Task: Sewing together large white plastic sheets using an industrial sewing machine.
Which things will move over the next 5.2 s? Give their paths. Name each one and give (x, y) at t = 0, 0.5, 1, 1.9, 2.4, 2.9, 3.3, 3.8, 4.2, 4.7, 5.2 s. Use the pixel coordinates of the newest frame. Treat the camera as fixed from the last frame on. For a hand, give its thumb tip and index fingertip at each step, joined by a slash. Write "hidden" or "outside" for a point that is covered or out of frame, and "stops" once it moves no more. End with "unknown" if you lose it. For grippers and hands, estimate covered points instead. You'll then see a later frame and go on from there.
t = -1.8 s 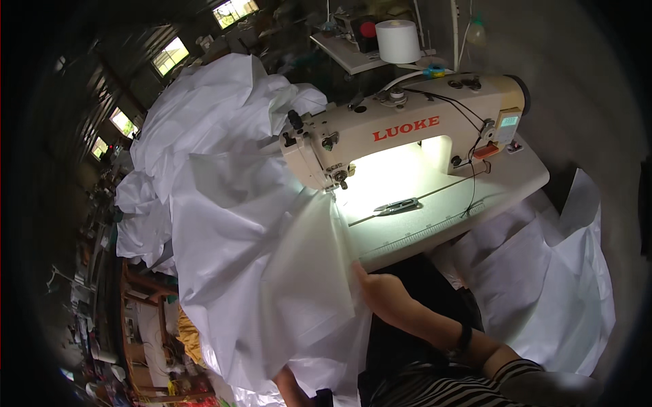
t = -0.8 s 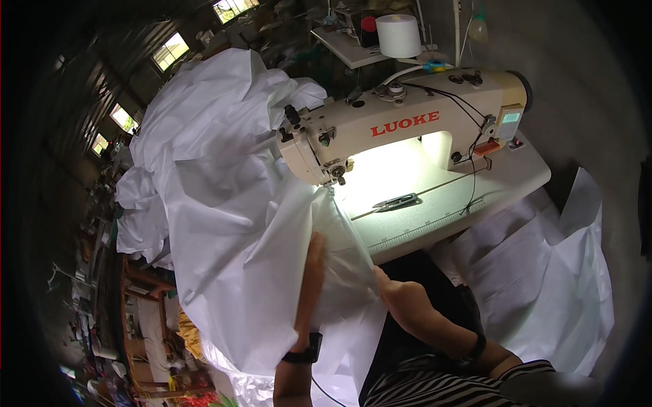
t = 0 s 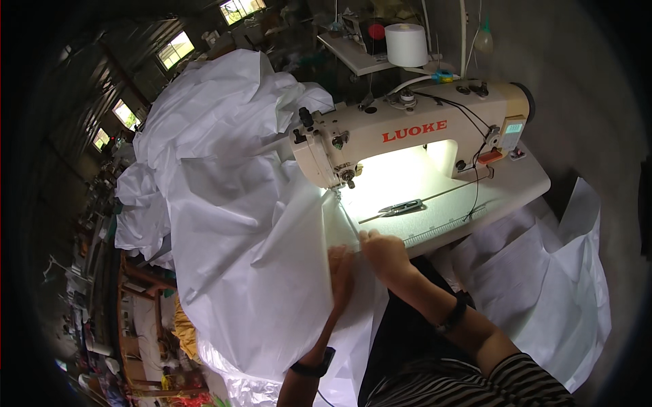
large white plastic sheet: (270, 273) (260, 263) (256, 267) (269, 272) (257, 274) (231, 259) (245, 272) (266, 280) (268, 274) (259, 276) (261, 266)
left hand: (348, 263)/(342, 251) (320, 239)/(327, 222) (319, 226)/(324, 214) (354, 330)/(345, 324) (370, 339)/(367, 336) (279, 324)/(274, 317) (325, 358)/(325, 344) (310, 305)/(299, 282) (342, 340)/(328, 326) (300, 307)/(290, 295) (246, 305)/(226, 290)
right hand: (369, 247)/(366, 233) (350, 237)/(347, 220) (350, 234)/(345, 213) (383, 269)/(382, 270) (312, 307)/(308, 304) (266, 226)/(269, 217) (368, 312)/(365, 311) (396, 336)/(386, 323) (394, 318)/(386, 313) (390, 306)/(389, 305) (387, 313)/(384, 313)

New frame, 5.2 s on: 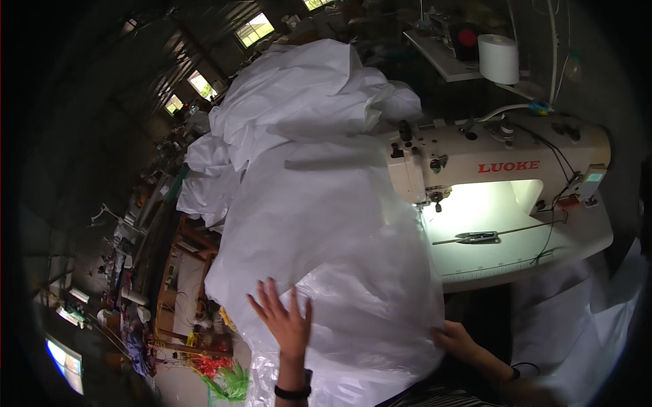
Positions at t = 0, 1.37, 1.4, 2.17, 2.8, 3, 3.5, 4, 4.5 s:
large white plastic sheet: (328, 265) (372, 333) (378, 334) (318, 297) (338, 296) stops
left hand: (304, 299)/(290, 284) (304, 278)/(296, 268) (298, 276)/(285, 266) (389, 257)/(380, 230) (425, 263)/(425, 241) (416, 245)/(421, 228) (406, 233)/(410, 226) (423, 239)/(421, 230) (434, 253)/(433, 232)
right hand: (434, 335)/(431, 333) (428, 375)/(430, 328) (418, 388)/(414, 329) (415, 355)/(425, 321) (448, 345)/(452, 341) (456, 302)/(458, 296) (430, 234)/(429, 220) (434, 229)/(430, 219) (438, 302)/(457, 291)

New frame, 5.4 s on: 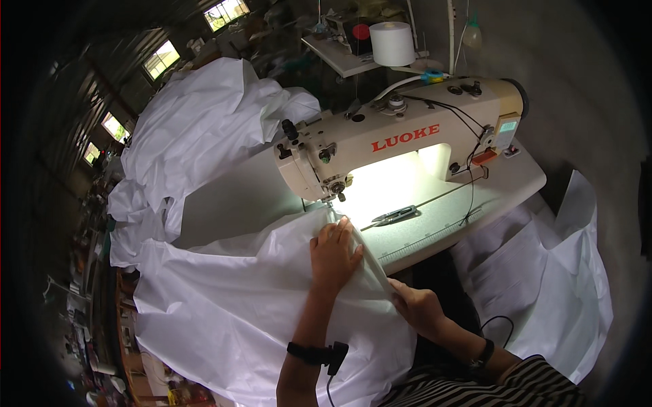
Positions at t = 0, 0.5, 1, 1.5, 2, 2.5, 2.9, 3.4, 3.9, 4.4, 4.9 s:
large white plastic sheet: (273, 310) (273, 311) (272, 310) (268, 308) (267, 307) (259, 302) (256, 300) (258, 297) (270, 298) (271, 302) (272, 313)
left hand: (359, 247)/(349, 226) (354, 241)/(345, 219) (352, 243)/(346, 221) (347, 240)/(345, 224) (336, 239)/(338, 221) (325, 237)/(332, 222) (315, 230)/(320, 218) (310, 228)/(316, 217) (341, 369)/(339, 364) (329, 381)/(308, 370) outside
right hand: (393, 298)/(392, 281) (396, 288)/(396, 258) (404, 313)/(400, 289) (352, 229)/(359, 225) (352, 237)/(348, 229) (351, 248)/(341, 232) (343, 244)/(337, 227) (351, 244)/(342, 227) (399, 339)/(396, 332) (384, 342)/(387, 334) outside

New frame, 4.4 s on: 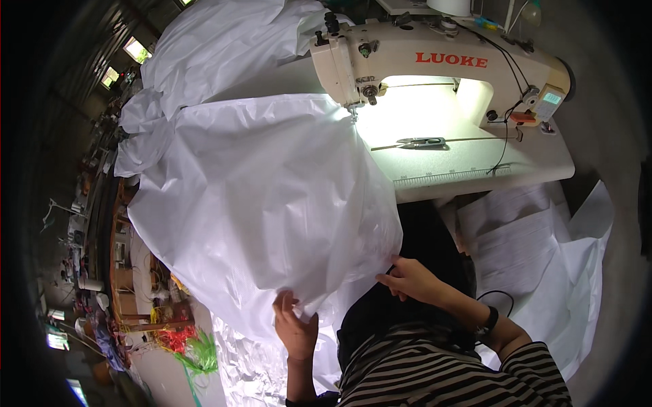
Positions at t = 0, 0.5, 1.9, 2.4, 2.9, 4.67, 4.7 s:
large white plastic sheet: (270, 209) (268, 220) (264, 228) (264, 241) (269, 240) (261, 190) (260, 190)
left hand: (311, 312)/(292, 293) (328, 360)/(332, 358) (299, 346)/(301, 339) (312, 353)/(311, 352) (332, 341)/(338, 338) (354, 220)/(355, 217) (353, 213)/(355, 210)
right hand: (380, 279)/(384, 272) (372, 365)/(367, 363) (360, 291)/(369, 297) (374, 363)/(368, 350) (379, 378)/(383, 370) (362, 174)/(364, 165) (362, 170)/(363, 161)

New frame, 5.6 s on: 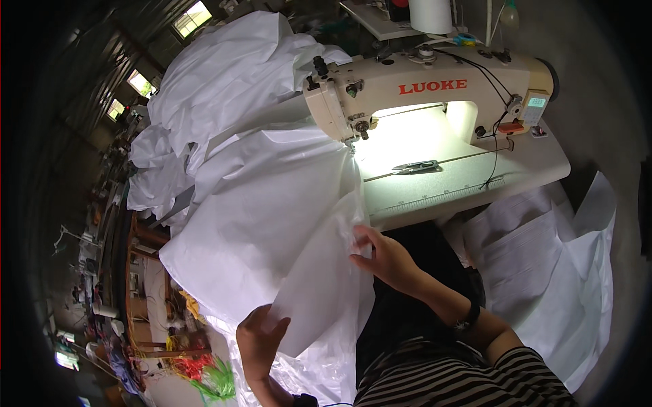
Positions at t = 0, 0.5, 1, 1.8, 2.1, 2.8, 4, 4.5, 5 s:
large white plastic sheet: (273, 239) (273, 252) (274, 260) (279, 261) (278, 254) (275, 236) (266, 224) (265, 222) (272, 232)
left hand: (286, 321)/(276, 308) (325, 357)/(319, 345) (286, 343)/(282, 340) (367, 365)/(366, 360) (387, 360)/(391, 350) (379, 327)/(382, 324) (381, 274)/(376, 277) (379, 273)/(374, 274) (343, 339)/(344, 331)
right hand: (354, 257)/(358, 230) (335, 376)/(332, 368) (367, 357)/(382, 349) (370, 398)/(378, 386) (343, 302)/(344, 295) (367, 210)/(365, 188) (471, 155)/(468, 146) (553, 82)/(555, 74) (484, 187)/(481, 176)

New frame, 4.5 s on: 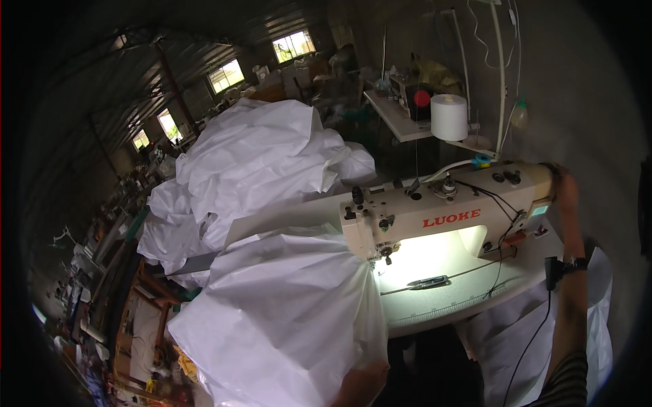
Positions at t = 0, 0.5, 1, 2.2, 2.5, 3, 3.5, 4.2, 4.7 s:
large white plastic sheet: (285, 317) (286, 323) (290, 348) (294, 320) (289, 314) (294, 319) stops
left hand: (387, 371)/(382, 371) outside outside (361, 259)/(358, 244) (359, 255)/(356, 240) (345, 264)/(345, 257) (356, 253)/(358, 251) (334, 259)/(333, 260) (291, 286)/(291, 286)
right hand: (556, 177)/(558, 166) (487, 295)/(485, 286) (371, 352)/(359, 348) (379, 336)/(368, 316) (377, 332)/(368, 310) (402, 326)/(393, 315) (424, 281)/(429, 281) (428, 278)/(432, 281) (433, 274)/(436, 278)

